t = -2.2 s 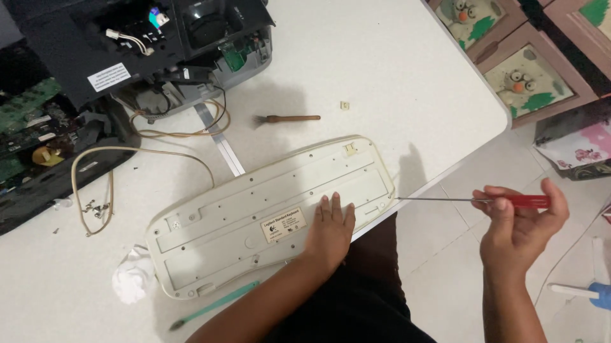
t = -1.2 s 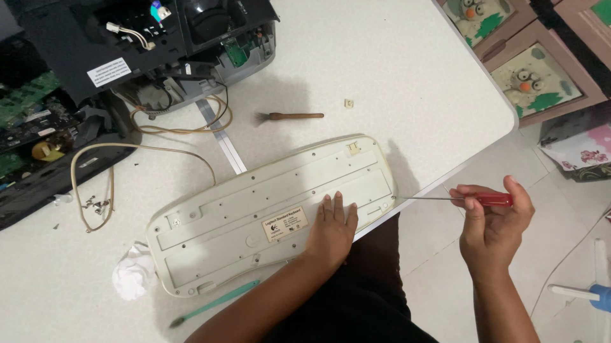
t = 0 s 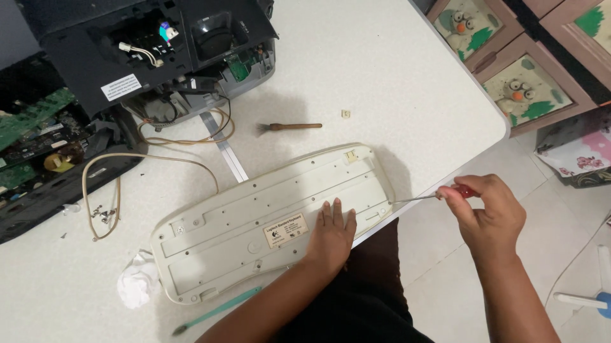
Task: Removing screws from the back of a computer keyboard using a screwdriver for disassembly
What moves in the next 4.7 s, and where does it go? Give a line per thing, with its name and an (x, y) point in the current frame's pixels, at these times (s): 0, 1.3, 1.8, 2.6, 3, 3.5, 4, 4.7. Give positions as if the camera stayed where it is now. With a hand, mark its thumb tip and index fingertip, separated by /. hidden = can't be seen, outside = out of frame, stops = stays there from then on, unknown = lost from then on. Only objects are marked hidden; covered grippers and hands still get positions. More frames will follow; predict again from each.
left hand: (345, 236)/(351, 211) (347, 269)/(352, 210) (347, 265)/(352, 211) (344, 247)/(352, 210) (343, 263)/(351, 211) (342, 240)/(352, 211) (344, 262)/(351, 211) (345, 236)/(354, 212)
right hand: (441, 188)/(458, 182) (451, 183)/(452, 175) (436, 191)/(449, 184) (449, 183)/(457, 179) (459, 195)/(449, 179) (466, 197)/(462, 168) (447, 189)/(448, 185) (427, 193)/(446, 188)

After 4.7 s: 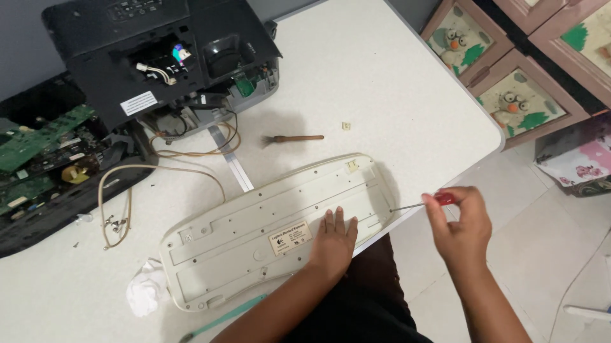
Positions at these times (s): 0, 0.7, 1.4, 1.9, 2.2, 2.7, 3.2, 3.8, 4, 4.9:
red-handled screwdriver: (427, 203) (439, 205) (430, 206) (455, 196) (378, 217) (314, 245) (324, 241) stops
left hand: (348, 243)/(355, 219) (344, 245)/(351, 220) (344, 251)/(352, 220) (353, 256)/(354, 222) (332, 271)/(329, 240) (200, 276)/(197, 266) (60, 259)/(56, 248) (116, 237)/(114, 219) (118, 233)/(116, 220) (96, 239)/(99, 231)
right hand: (423, 196)/(441, 191) (450, 203)/(457, 196) (435, 205)/(445, 202) (473, 183)/(485, 184) (414, 204)/(395, 212) (342, 232)/(330, 240) (354, 238)/(345, 238) stops

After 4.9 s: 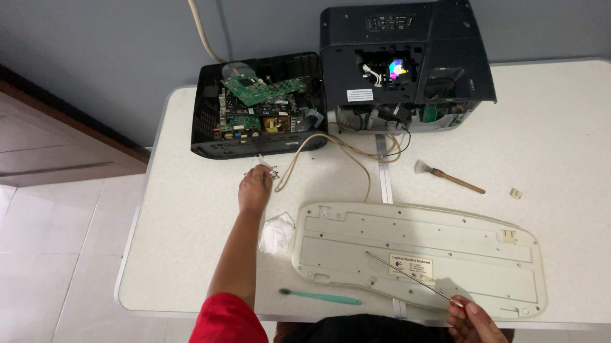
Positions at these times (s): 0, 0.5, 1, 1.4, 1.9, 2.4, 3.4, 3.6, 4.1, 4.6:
red-handled screwdriver: (432, 289) (430, 290) (434, 293) (464, 278) (554, 324) (558, 339) outside outside outside outside
small metal screw: hidden hidden hidden (341, 235) (431, 260) (439, 285) (541, 263) (558, 267) (563, 264) (558, 263)
left hand: (265, 175)/(269, 170) (262, 178)/(267, 174) (262, 178)/(263, 173) (339, 240)/(340, 234) (424, 257)/(426, 260) (432, 285)/(433, 282) (473, 316)/(480, 281) (497, 320)/(501, 271) (484, 321)/(499, 273) (484, 318)/(498, 272)
right hand: (470, 304)/(457, 298) (469, 305)/(455, 297) (472, 309)/(458, 302) (526, 300)/(496, 291) outside/(590, 336) outside/(599, 333) outside outside outside outside

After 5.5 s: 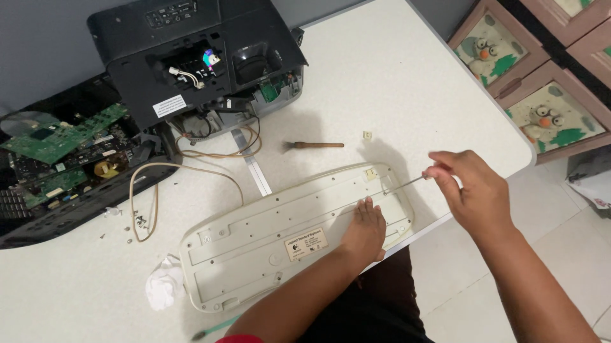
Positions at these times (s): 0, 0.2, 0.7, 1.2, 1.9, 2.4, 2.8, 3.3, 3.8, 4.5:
right hand: (431, 171)/(431, 157) (428, 174)/(426, 151) (440, 167)/(432, 146) (436, 174)/(429, 151) (427, 179)/(430, 167) (425, 186)/(413, 155) (428, 176)/(430, 139) (426, 166)/(430, 151) (415, 182)/(425, 175) (425, 173)/(435, 167)

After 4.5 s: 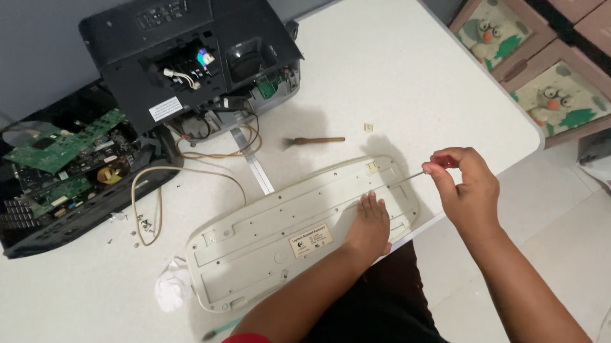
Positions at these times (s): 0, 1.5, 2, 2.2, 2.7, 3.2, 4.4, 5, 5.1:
red-handled screwdriver: (424, 171) (451, 168) (232, 219) (175, 232) (159, 234) (168, 231) (246, 231) (261, 231) (265, 230)
small metal screw: hidden hidden hidden hidden hidden hidden (170, 241) (179, 240) (183, 237)
left hand: (390, 245)/(383, 202) (365, 256)/(359, 227) (290, 250)/(277, 221) (290, 250)/(277, 224) (286, 251)/(275, 221) (289, 251)/(275, 222) (175, 245)/(176, 235) (131, 248)/(127, 240) (138, 242)/(138, 233)
right hand: (427, 165)/(437, 159) (492, 158)/(490, 162) (259, 219)/(254, 210) (196, 233)/(192, 222) (178, 234)/(175, 225) (189, 231)/(185, 219) (276, 230)/(270, 221) (290, 231)/(284, 220) (294, 231)/(287, 222)

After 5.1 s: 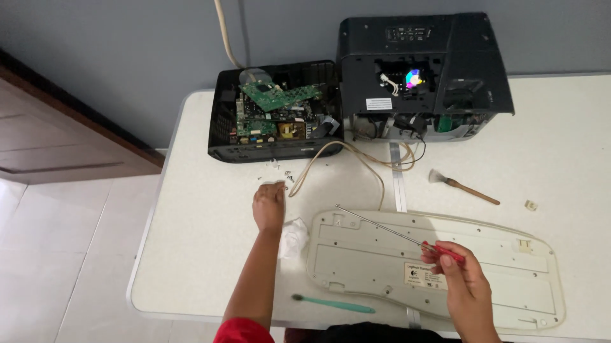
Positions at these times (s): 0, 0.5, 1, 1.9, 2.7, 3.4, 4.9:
red-handled screwdriver: (411, 240) (448, 266) (500, 301) outside outside outside outside
small metal screw: (338, 206) (355, 221) (406, 239) (498, 316) (491, 307) (580, 254) (581, 243)
left hand: (279, 189)/(283, 183) (351, 231)/(347, 209) (407, 242)/(409, 233) (484, 309)/(492, 316) (483, 304)/(486, 309) (491, 314)/(505, 274) (492, 324)/(501, 265)
right hand: (446, 256)/(437, 244) (497, 291)/(482, 274) (564, 338)/(543, 318) outside outside outside outside

